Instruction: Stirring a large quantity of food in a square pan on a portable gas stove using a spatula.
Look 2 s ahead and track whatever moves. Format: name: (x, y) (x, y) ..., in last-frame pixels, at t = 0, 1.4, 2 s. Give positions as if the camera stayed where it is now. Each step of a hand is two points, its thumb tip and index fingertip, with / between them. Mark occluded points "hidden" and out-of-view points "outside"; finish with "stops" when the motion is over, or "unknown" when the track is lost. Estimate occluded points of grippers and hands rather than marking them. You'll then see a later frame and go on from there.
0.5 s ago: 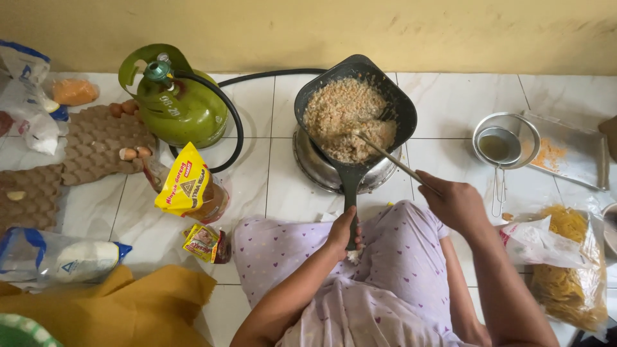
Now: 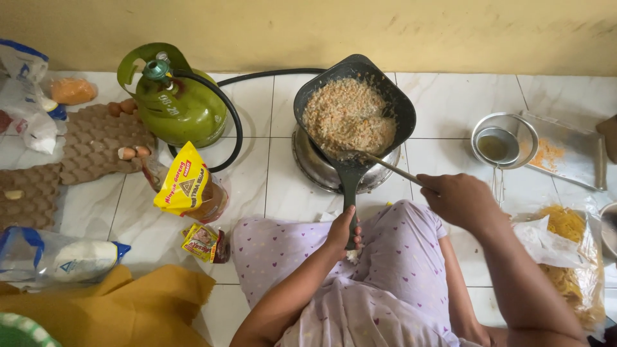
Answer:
long-handled spatula: (384, 164) (369, 146) (360, 146)
right hand: (429, 192)/(419, 182) (390, 177)/(389, 165) (394, 177)/(382, 163)

